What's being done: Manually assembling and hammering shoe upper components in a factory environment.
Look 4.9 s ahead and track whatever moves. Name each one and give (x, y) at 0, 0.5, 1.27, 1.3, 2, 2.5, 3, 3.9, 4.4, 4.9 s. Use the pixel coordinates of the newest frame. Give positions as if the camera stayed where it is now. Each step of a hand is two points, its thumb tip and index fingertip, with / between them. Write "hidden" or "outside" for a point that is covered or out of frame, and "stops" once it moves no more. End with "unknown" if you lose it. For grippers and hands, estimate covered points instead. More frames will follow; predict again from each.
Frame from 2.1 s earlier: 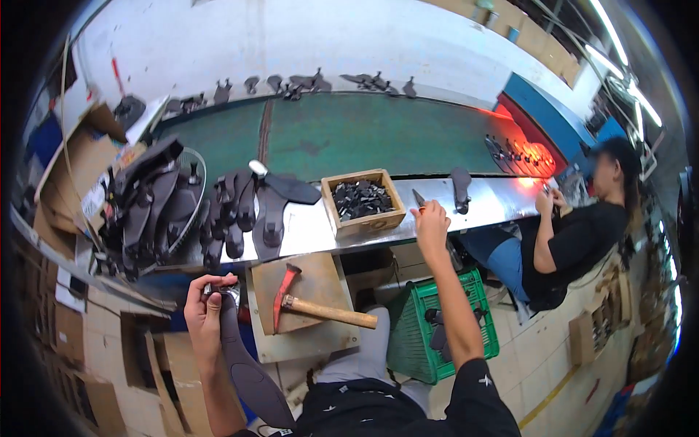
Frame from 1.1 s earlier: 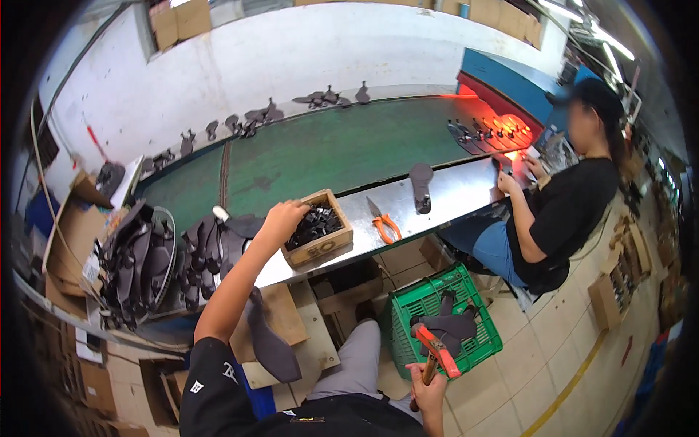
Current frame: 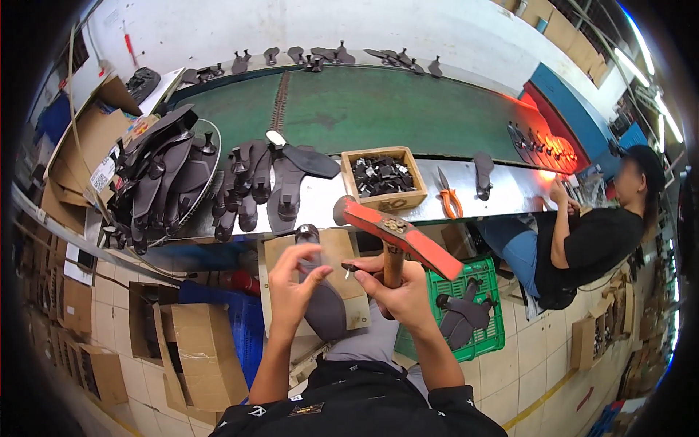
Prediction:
red-headed hammer with wooden handle: (394, 249) (327, 226) (329, 251) (329, 255) (337, 269) (366, 259) (319, 279) stops
orange-handled pliers: (449, 196) (449, 196) (449, 196) (449, 196) (449, 196) (449, 196) (449, 196) (495, 330) (490, 366) (485, 365)
dark heeled shoe sole: (320, 293) (325, 299) (328, 304) (328, 305) (330, 305) (326, 310) (326, 360) (419, 364) (430, 392) (428, 392)
small black heel tip with pin: (349, 268) (313, 246) (310, 250) (311, 250) (310, 258) (310, 264) (316, 308) (442, 322) (472, 352) (466, 349)
left hand: (331, 272)/(324, 255) (314, 252)/(309, 239) (310, 258)/(312, 244) (309, 258)/(312, 245) (319, 266)/(288, 219) (311, 274)/(311, 264) (326, 326)/(328, 317) (446, 337)/(451, 335) (472, 364)/(470, 372) (467, 361)/(464, 368)
right hand: (359, 273)/(356, 262) (322, 245)/(322, 237) (332, 277)/(332, 259) (336, 282)/(336, 263) (339, 300)/(340, 279) (359, 283)/(362, 258) (396, 222)/(408, 222) (478, 346)/(484, 310) (497, 385)/(491, 367) (491, 387)/(486, 376)

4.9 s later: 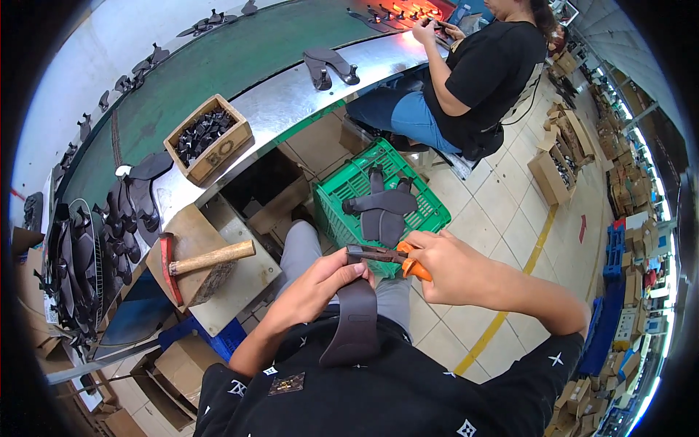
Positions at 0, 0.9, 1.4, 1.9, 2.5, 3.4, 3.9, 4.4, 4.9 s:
red-headed hammer with wooden handle: (199, 261) (199, 261) (199, 261) (199, 261) (199, 261) (199, 261) (199, 261) (199, 261) (264, 241)
orange-handled pliers: (399, 258) (387, 242) (304, 116) (278, 106) stops
dark heeled shoe sole: (355, 317) (333, 316) (265, 281) (128, 194) (119, 196) hidden hidden (122, 203) (122, 203)
dark heeled shoe sole: (337, 63) (337, 63) (337, 63) (337, 63) (337, 63) (337, 63) (336, 58) (218, 182) (216, 295)
small black heel tip with pin: (354, 252) (331, 254) (195, 231) hidden hidden hidden hidden hidden hidden
left hand: (361, 266)/(371, 274) (338, 268)/(344, 283) (207, 239)/(223, 235) (130, 198)/(123, 208) (111, 201)/(104, 207) (301, 77)/(299, 64) (339, 59)/(335, 56) (170, 98)/(166, 77) (153, 262)/(143, 250)
right hand: (426, 279)/(413, 268) (412, 258)/(393, 251) (305, 127)/(317, 124) (336, 123)/(334, 116) (390, 262)/(387, 257) (407, 282)/(407, 279) (427, 320)/(426, 317) (272, 209)/(268, 185) (307, 222)/(318, 231)

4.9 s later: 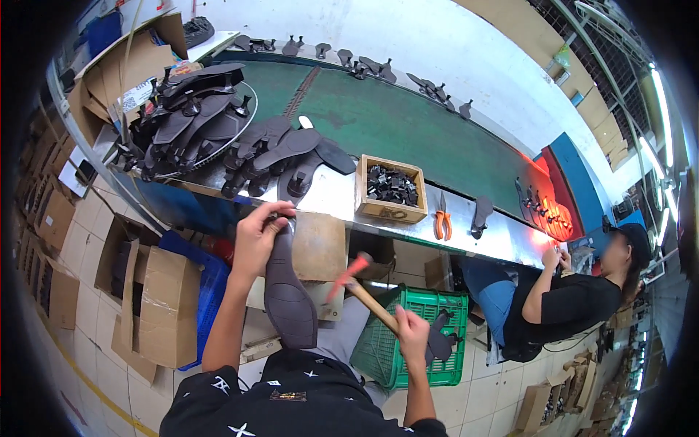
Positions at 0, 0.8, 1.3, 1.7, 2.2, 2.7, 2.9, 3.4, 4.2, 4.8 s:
red-headed hammer with wooden handle: (364, 295) (437, 414) (443, 384) (469, 342) (433, 276) (434, 286) (436, 277) (389, 233) (301, 225) (337, 243)
dark heeled shoe sole: (286, 286) (288, 266) (288, 266) (288, 266) (288, 266) (288, 266) (288, 266) (301, 292) (309, 296) (309, 293)
small black heel tip with pin: hidden hidden hidden (398, 165) (386, 268) (370, 287) (363, 285) (339, 248) (318, 238) (307, 233)
left hand: (285, 221)/(289, 205) (378, 178)/(381, 171) (382, 174)/(379, 172) (401, 161)/(398, 168) (381, 276)/(387, 262) (358, 290)/(368, 279) (352, 286)/(357, 274) (316, 245)/(310, 219) (305, 242)/(301, 230) (300, 239)/(304, 225)
right hand: (399, 310)/(397, 322) (415, 403)/(406, 406) (423, 377)/(415, 380) (443, 336)/(449, 321) (388, 274)/(396, 249) (374, 292)/(375, 276) (374, 287)/(374, 277) (344, 253)/(346, 244) (316, 238)/(315, 227) (323, 276)/(334, 255)

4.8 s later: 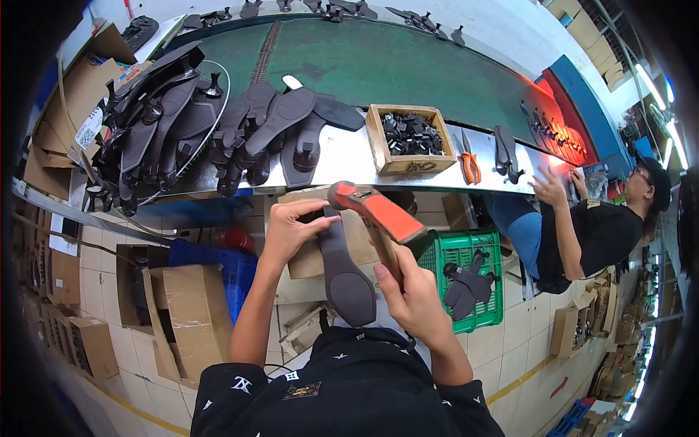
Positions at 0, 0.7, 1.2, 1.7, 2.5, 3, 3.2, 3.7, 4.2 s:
red-headed hammer with wooden handle: (380, 227) (458, 278) (352, 219) (386, 248) (386, 248) (386, 248) (386, 248) (410, 251) (477, 339)
dark heeled shoe sole: (345, 271) (345, 271) (351, 336) (358, 308) (325, 118) stops
dark heeled shoe sole: (510, 152) (510, 152) (510, 152) (510, 152) (529, 162) (517, 176) (443, 269) (349, 285) (392, 270)
small black heel tip with pin: (331, 211) (331, 211) (352, 286) (362, 237) (335, 165) stops
left hand: (327, 221)/(326, 204) (334, 233)/(326, 190) (354, 308)/(360, 297) (368, 251)/(363, 247) (332, 151)/(322, 140) (401, 237)/(398, 170) (378, 261)/(408, 242) (306, 233)/(317, 197) (365, 169)/(364, 158)
right hand: (375, 271)/(380, 242) (404, 296)/(400, 270) (376, 248)/(376, 221) (418, 275)/(398, 266) (510, 177)/(520, 176) (490, 174)/(486, 169) (465, 257)/(442, 211) (407, 277)/(419, 253) (459, 338)/(452, 339)

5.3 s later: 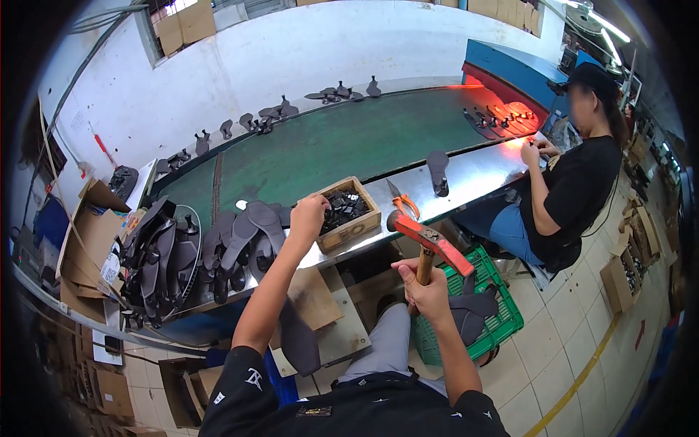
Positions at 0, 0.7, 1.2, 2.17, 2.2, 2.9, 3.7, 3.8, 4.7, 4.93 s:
red-headed hammer with wooden handle: (427, 253) (410, 274) (293, 256) (294, 277) (294, 282) (293, 293) (312, 278) (293, 288) (331, 301) (331, 301)
dark heeled shoe sole: (296, 335) (296, 335) (292, 331) (305, 338) (305, 338) (302, 338) (302, 350) (302, 374) (425, 386) (442, 389)
small black heel tip with pin: (328, 204) (348, 312) (284, 282) (286, 293) (286, 293) (284, 295) (289, 320) (295, 335) (436, 353) (452, 358)
left hand: (325, 204)/(324, 203) (339, 326)/(341, 321) (277, 289)/(267, 278) (287, 302)/(282, 289) (288, 302)/(283, 289) (289, 304)/(277, 286) (294, 328)/(294, 316) (301, 347)/(302, 338) (437, 362)/(443, 381) (452, 369)/(454, 386)
right hand: (400, 269)/(394, 268) (354, 317)/(352, 301) (290, 288)/(290, 280) (299, 305)/(298, 295) (303, 310)/(302, 297) (307, 315)/(301, 296) (321, 302)/(314, 277) (319, 304)/(307, 278) (458, 341)/(422, 356) (477, 350)/(438, 360)

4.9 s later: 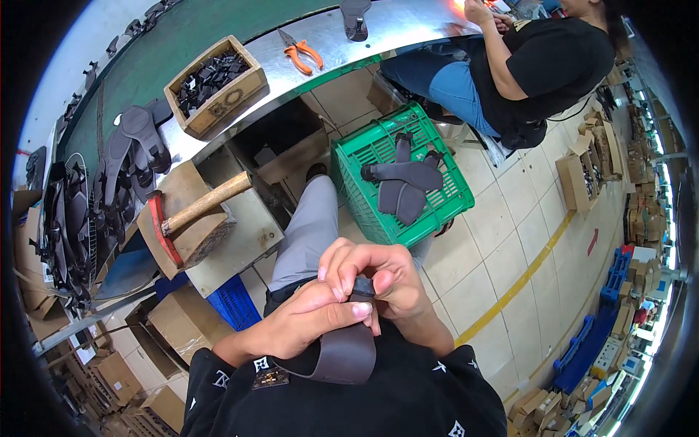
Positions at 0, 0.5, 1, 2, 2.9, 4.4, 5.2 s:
red-headed hammer with wooden handle: (193, 211) (175, 222) (223, 168) (108, 234) (418, 211) (451, 281) (455, 247)
dark heeled shoe sole: (345, 347) (286, 291) (215, 224) (237, 214) (319, 300) (406, 196) (406, 196)
dark heeled shoe sole: (355, 17) (355, 17) (355, 17) (355, 17) (355, 17) (348, 21) (244, 97)
small black heel tip with pin: (363, 287) (221, 251) (156, 211) (172, 194) (277, 279) hidden hidden
left hand: (364, 305)/(374, 324) (232, 269)/(250, 258) (162, 214)/(156, 206) (196, 223)/(168, 194) (282, 300)/(276, 285) (355, 28)/(349, 20) (237, 23)/outside
right hand: (399, 287)/(340, 292) (220, 218)/(209, 178) (260, 211)/(262, 203) (186, 274)/(197, 259) (406, 242)/(398, 252) (425, 291)/(423, 299) (418, 254)/(423, 264)

